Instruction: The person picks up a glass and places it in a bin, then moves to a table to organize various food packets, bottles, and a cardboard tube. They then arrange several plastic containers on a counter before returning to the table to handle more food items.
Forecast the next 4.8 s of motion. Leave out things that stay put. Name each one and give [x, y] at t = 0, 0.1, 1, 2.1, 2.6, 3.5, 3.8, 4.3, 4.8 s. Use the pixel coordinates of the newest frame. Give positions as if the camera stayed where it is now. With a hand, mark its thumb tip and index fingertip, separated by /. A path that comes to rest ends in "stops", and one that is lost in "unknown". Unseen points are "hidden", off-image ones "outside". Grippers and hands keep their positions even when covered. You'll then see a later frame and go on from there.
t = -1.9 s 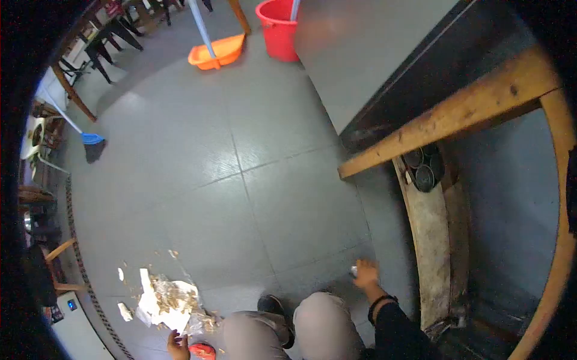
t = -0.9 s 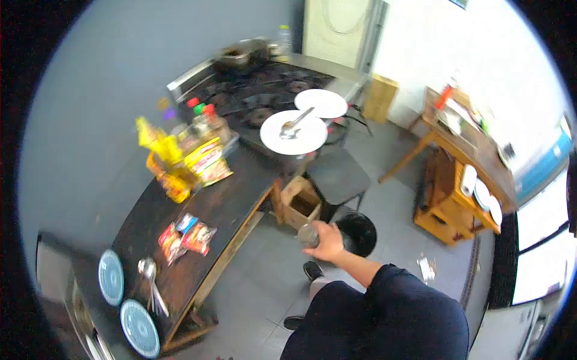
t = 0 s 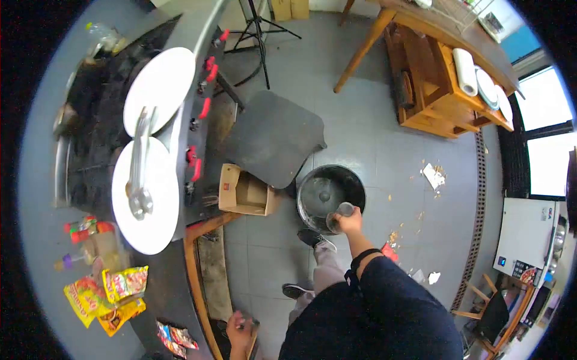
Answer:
clear drinking glass: [341, 214] [333, 216] [314, 220] hidden hidden hidden hidden hidden hidden
yellow Masako seasoning packet: [125, 283] [125, 283] [125, 283] [125, 283] [125, 283] [111, 352] [99, 324] [113, 295] [117, 297]
left hand: [249, 322]/[239, 313] [248, 320]/[244, 312] [243, 359]/[241, 357] outside outside outside outside outside outside
right hand: [337, 217]/[353, 209] [330, 221]/[346, 209] [359, 285]/[365, 282] [245, 320]/[246, 317] [112, 296]/[100, 289] outside [91, 337]/[88, 331] [98, 308]/[97, 303] [99, 309]/[95, 303]

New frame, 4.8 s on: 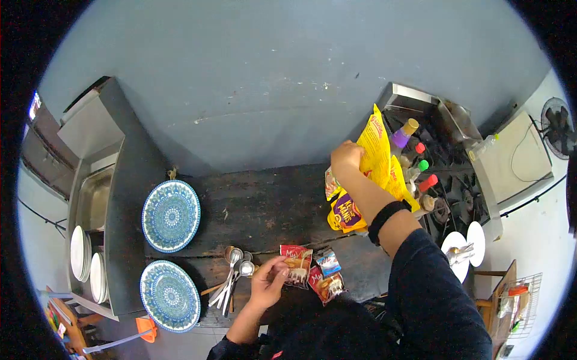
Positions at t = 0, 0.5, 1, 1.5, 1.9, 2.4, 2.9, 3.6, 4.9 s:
red creamer sachet: [296, 265] [296, 265] [297, 267] [297, 288] [319, 294] [389, 267] [380, 272] hidden hidden
red and blue sachet bunch: [326, 277] [326, 277] [328, 277] [324, 284] [350, 284] [409, 261] [408, 271] hidden hidden
left hand: [286, 271]/[284, 257] [300, 274]/[289, 257] [306, 286]/[289, 269] [313, 305]/[294, 291] [322, 314]/[313, 294] [379, 285]/[377, 265] [321, 325]/[320, 319] outside unknown
right hand: [341, 160]/[345, 154] [317, 245]/[321, 233] [336, 273]/[341, 255] [330, 285]/[335, 265] [358, 281]/[364, 272] [407, 269]/[421, 256] [370, 291]/[370, 284] outside unknown

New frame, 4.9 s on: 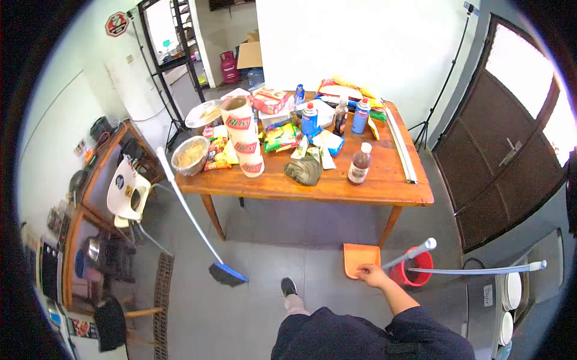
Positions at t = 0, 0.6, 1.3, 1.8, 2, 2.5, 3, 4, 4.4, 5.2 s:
brown sauce bottle with white cap: [360, 165] [360, 165] [369, 150] [381, 144] stops
olive green cloth: [304, 170] [304, 170] [305, 160] [292, 154] stops
cardboard tube of cling film: [243, 137] [243, 137] [243, 137] [243, 137] [243, 137] [245, 133] [279, 119] stops

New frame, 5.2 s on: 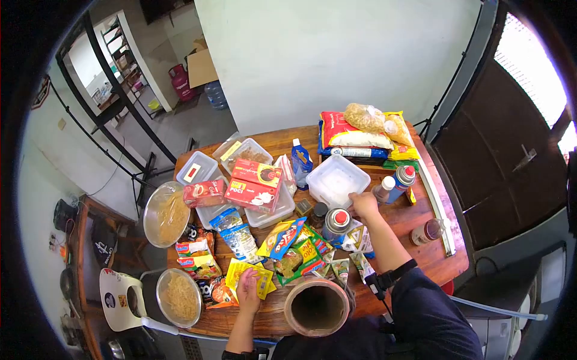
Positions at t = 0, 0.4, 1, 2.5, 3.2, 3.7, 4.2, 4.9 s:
clear lidded container with white contents: [337, 182] [340, 166] [463, 293] hidden hidden hidden hidden hidden
left hand: [253, 278]/[251, 268] [250, 287]/[249, 276] [285, 330]/[283, 319] unknown
right hand: [349, 194]/[350, 201] [356, 184]/[354, 190] [466, 335]/[458, 333] unknown

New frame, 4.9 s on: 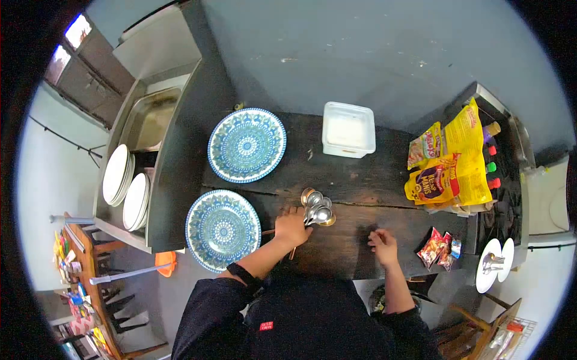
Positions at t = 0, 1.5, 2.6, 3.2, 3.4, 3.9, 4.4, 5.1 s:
cardboard tube of cling film: [83, 322] [83, 322] [83, 322] [83, 322] [83, 322] [83, 322] [81, 323] [104, 348]
bunch of metal spoons: [312, 213] [274, 243] hidden hidden hidden hidden hidden hidden
left hand: [309, 228]/[298, 212] [215, 300]/[213, 296] outside outside outside [107, 350]/[107, 351] [87, 327]/[84, 326] [109, 340]/[106, 339]
right hand: [372, 233]/[373, 232] [286, 267]/[289, 265] [224, 279]/[222, 274] [158, 284]/[159, 281] [142, 294]/[144, 292] [100, 313]/[99, 311] [93, 296]/[93, 296] [91, 295]/[92, 294]

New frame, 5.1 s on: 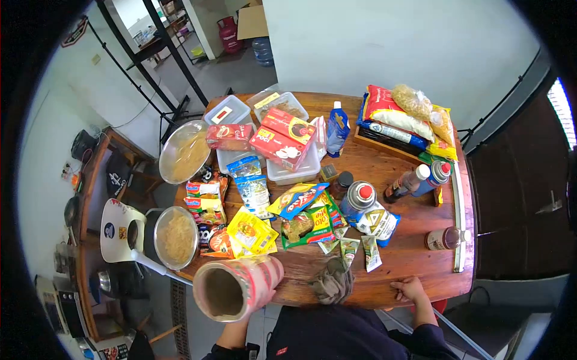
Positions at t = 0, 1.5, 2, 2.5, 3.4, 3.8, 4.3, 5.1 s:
red Poci tea box: [278, 148] [261, 143] [252, 233] [259, 241] stops
red tea box with cup picture: [288, 126] [288, 126] [288, 126] [281, 130] [250, 222] stops
dark red wrapped tea box: [230, 137] [230, 137] [230, 137] [230, 137] [218, 138] [223, 193] [224, 204] [224, 204]
translucent lidded plastic container: [295, 167] [295, 167] [295, 167] [295, 167] [295, 167] [295, 167] [293, 156] [283, 171]
left hand: [267, 294]/[260, 277] [198, 293]/[178, 266] [201, 285]/[181, 259] [198, 287]/[178, 263] [196, 287]/[174, 265] [200, 282]/[181, 261] [199, 283]/[180, 262] [208, 291]/[200, 270]
right hand: [393, 284]/[398, 292] [255, 161]/[260, 136] [239, 210]/[232, 186] [276, 141]/[280, 117] [226, 149]/[225, 128] [237, 200]/[231, 175] [289, 180]/[287, 173] [278, 225]/[285, 212]

